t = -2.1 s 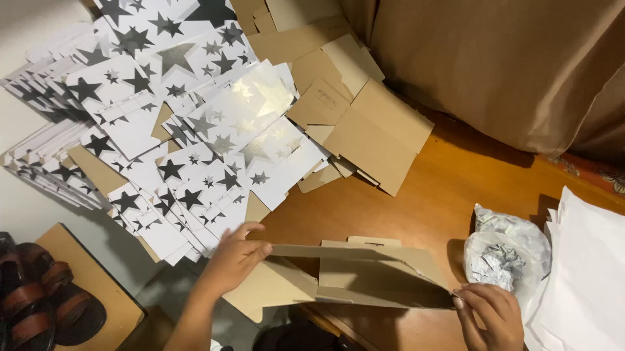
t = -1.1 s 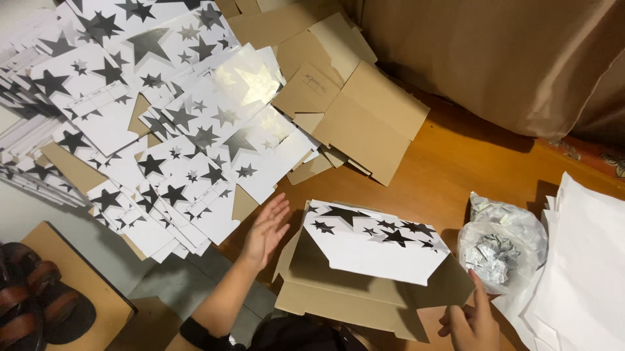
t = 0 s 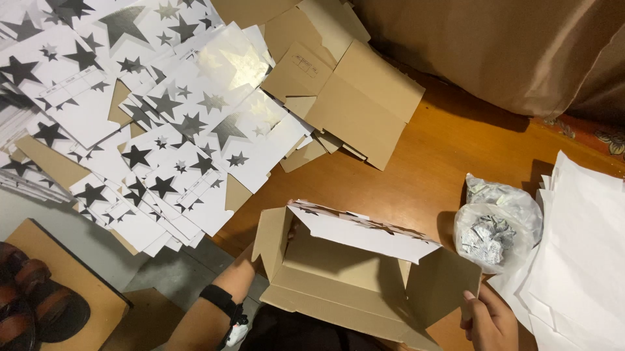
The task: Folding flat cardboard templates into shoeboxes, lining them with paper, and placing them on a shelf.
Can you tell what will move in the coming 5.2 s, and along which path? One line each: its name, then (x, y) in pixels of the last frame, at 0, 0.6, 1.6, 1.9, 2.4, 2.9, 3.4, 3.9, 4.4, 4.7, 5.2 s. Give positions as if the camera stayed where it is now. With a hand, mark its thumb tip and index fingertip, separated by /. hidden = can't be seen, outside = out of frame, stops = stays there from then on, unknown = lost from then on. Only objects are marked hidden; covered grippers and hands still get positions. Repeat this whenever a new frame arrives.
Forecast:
star-printed cardboard shoebox: (363, 273) (359, 288) (347, 281) (342, 286) (341, 287) (347, 278) (364, 292) (350, 296) (367, 289) (385, 279) (359, 280)
left hand: (249, 269)/(256, 254) (282, 238)/(290, 248) (294, 203)/(321, 220) (293, 198)/(323, 215) (304, 199)/(324, 217) (300, 206)/(311, 221) (301, 222)/(306, 241) (309, 214)/(310, 213) (307, 220)/(301, 234) (306, 216)/(308, 227) (298, 218)/(303, 215)
right hand: (468, 294)/(459, 283) (451, 297)/(446, 304) (462, 308)/(435, 305) (437, 279)/(422, 272) (418, 282)/(396, 287) (438, 282)/(416, 283) (403, 285)/(397, 291) (383, 322)/(387, 316) (403, 303)/(400, 299) (448, 265)/(428, 261) (444, 292)/(433, 287)

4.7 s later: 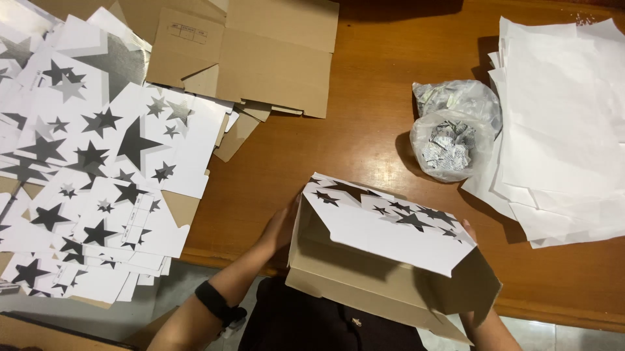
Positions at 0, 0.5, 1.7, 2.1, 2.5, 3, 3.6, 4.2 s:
star-printed cardboard shoebox: (386, 249) (377, 245) (364, 245) (390, 244) (371, 246) (384, 256) (382, 256) (378, 248)
left hand: (298, 198)/(309, 207) (299, 198)/(306, 192) (302, 202)/(308, 208) (306, 203)/(307, 220) (288, 216)/(288, 211) (302, 192)/(323, 199) (310, 253)/(291, 217) (307, 272)/(301, 221)
right hand: (430, 232)/(411, 229) (475, 236)/(462, 233) (452, 231)/(428, 232) (446, 235)/(431, 233) (428, 251)/(423, 242) (437, 253)/(435, 241) (478, 271)/(497, 243) (449, 274)/(465, 240)

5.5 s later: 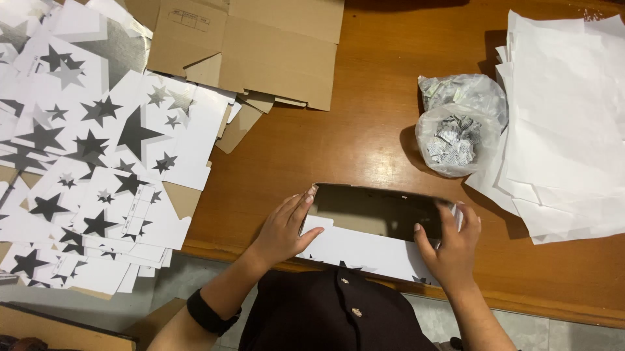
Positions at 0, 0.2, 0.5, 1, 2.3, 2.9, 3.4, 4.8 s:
star-printed cardboard shoebox: (376, 234) (378, 234) (376, 232) (382, 233) (383, 236) (378, 236) (377, 234) (372, 202)
left hand: (323, 229)/(311, 196) (334, 238)/(332, 200) (340, 241)/(346, 209) (348, 244)/(345, 203) (342, 230)/(338, 196) (345, 209)/(336, 181) (346, 207)/(338, 183) (296, 201)/(285, 169)
right hand: (416, 230)/(437, 204) (409, 231)/(429, 202) (409, 232)/(426, 206) (410, 235)/(434, 209) (435, 241)/(440, 217) (411, 234)/(439, 204) (410, 232)/(438, 205) (450, 253)/(466, 202)

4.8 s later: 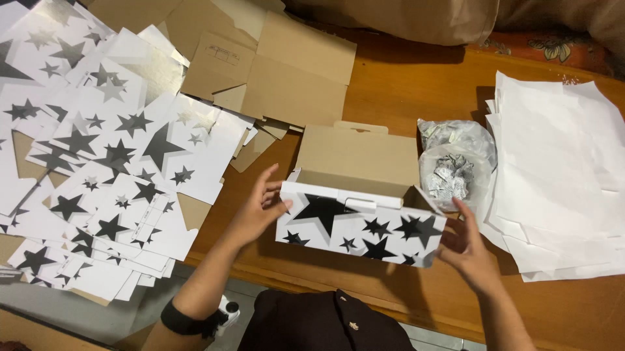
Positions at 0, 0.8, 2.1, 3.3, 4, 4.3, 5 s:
left hand: (288, 198)/(277, 168) (297, 250)/(294, 211) (338, 254)/(340, 226) (342, 222)/(346, 209) (336, 234)/(337, 219) (334, 227)/(331, 219) (333, 222)/(337, 207)
right hand: (435, 250)/(449, 200) (424, 277)/(421, 254) (404, 249)/(420, 223) (363, 235)/(360, 209) (392, 251)/(398, 255) (391, 251)/(396, 256) (462, 241)/(471, 233)

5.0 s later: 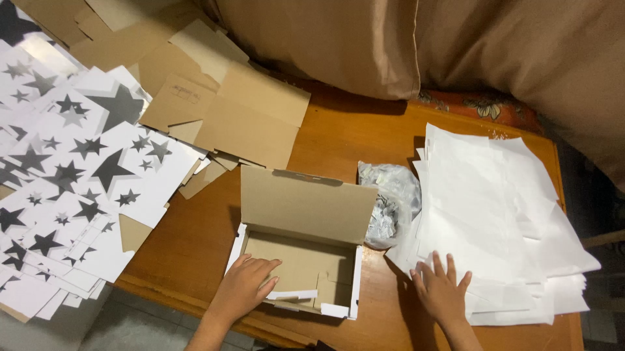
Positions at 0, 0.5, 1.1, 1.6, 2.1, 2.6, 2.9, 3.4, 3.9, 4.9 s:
star-printed cardboard shoebox: (299, 249) (309, 247) (308, 245) (302, 242) (277, 203) (277, 203) (277, 203) (277, 203) (277, 203) (306, 259)
white lining paper sheet: (480, 210) (480, 210) (481, 214) (448, 219) (366, 293) (360, 256) (330, 249) (319, 249) (314, 260) (313, 280)
left hand: (276, 280)/(278, 264) (284, 274)/(284, 259) (297, 271)/(299, 257) (316, 281)/(321, 249) (337, 327)/(339, 299) (294, 274)/(291, 284) (280, 253)/(275, 262) (277, 251)/(268, 245) (316, 288)/(325, 269) (302, 335)/(302, 312)
right hand: (414, 274)/(421, 265) (426, 280)/(434, 256) (439, 263)/(441, 260) (401, 291)/(386, 281) (387, 311)/(377, 304) (393, 213)/(398, 177) (362, 242)/(367, 215) (323, 299)/(321, 269) (323, 300)/(330, 270) (394, 243)/(394, 236)

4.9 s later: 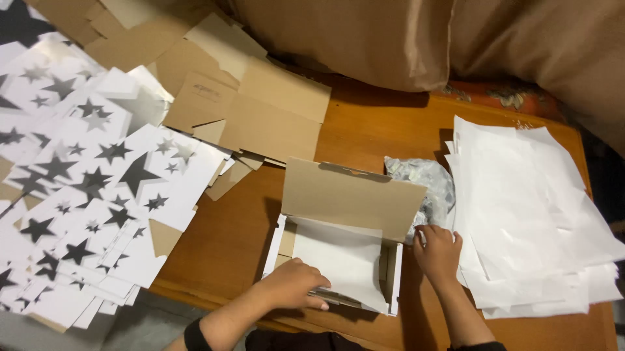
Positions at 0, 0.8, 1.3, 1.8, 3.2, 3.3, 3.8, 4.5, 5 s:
star-printed cardboard shoebox: (340, 239) (337, 239) (338, 230) (334, 225) (329, 226) (329, 226) (329, 226) (356, 235) (359, 228)
white lining paper sheet: (337, 261) (335, 260) (335, 254) (329, 247) (330, 252) (330, 252) (330, 254) (350, 254) (350, 254)
small silica gel packet: hidden (421, 218) (363, 248) (334, 259) hidden hidden hidden hidden hidden
left hand: (325, 311)/(324, 290) (321, 308)/(328, 302) (325, 308)/(327, 298) (322, 277)/(321, 274) (307, 244)/(310, 244) (309, 252)/(308, 254) (314, 252)/(316, 247) (306, 297)/(308, 247) (314, 271)/(310, 225)
right hand: (417, 235)/(419, 228) (423, 221)/(424, 217) (361, 256)/(360, 243) (359, 280)/(355, 263) (356, 251)/(355, 236) (353, 255)/(350, 240) (362, 257)/(357, 250) (394, 299)/(398, 269) (398, 285)/(399, 256)

